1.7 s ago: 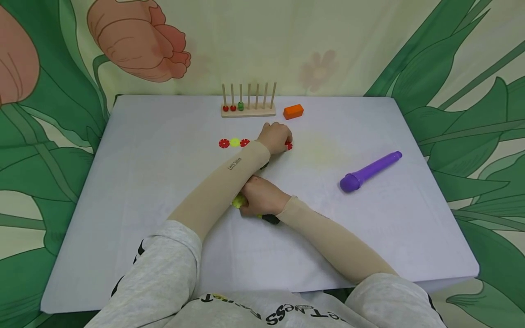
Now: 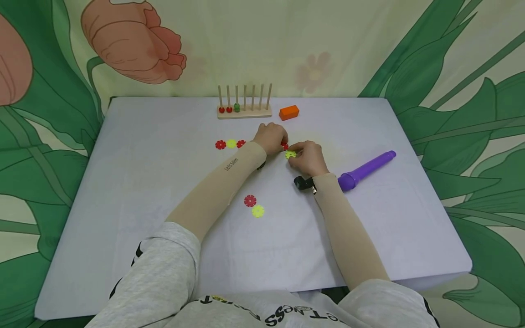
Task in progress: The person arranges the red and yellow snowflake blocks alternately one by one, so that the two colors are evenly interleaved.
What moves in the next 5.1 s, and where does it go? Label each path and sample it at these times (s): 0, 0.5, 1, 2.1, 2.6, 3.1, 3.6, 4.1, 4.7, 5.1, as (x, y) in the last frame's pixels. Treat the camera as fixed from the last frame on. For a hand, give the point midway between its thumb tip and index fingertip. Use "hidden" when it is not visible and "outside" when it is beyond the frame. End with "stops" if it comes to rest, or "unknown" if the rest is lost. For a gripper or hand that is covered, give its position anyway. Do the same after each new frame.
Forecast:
red snowflake block: (250, 200) (250, 200) (250, 200) (250, 200) (248, 200) (254, 198) (283, 178) (299, 156) (304, 149) (304, 147)
right hand: (293, 155) (297, 146) (296, 146) (265, 184) (250, 203) (257, 201) (283, 180) (300, 156) (306, 147) (306, 145)

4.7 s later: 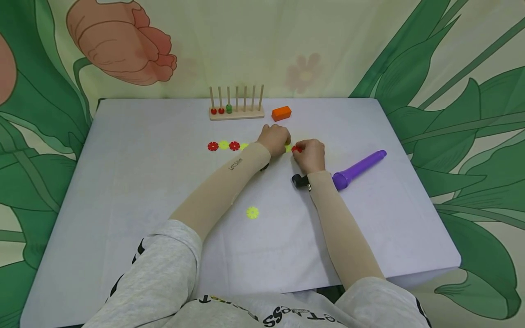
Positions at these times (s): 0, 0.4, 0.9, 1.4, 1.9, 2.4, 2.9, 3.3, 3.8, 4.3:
yellow snowflake block: (253, 212) (253, 212) (253, 212) (253, 212) (252, 212) (251, 212) (276, 190) (295, 168) (304, 154) (307, 148)
right hand: (298, 148) (298, 145) (300, 144) (280, 186) (252, 214) (254, 214) (275, 192) (295, 168) (306, 154) (308, 147)

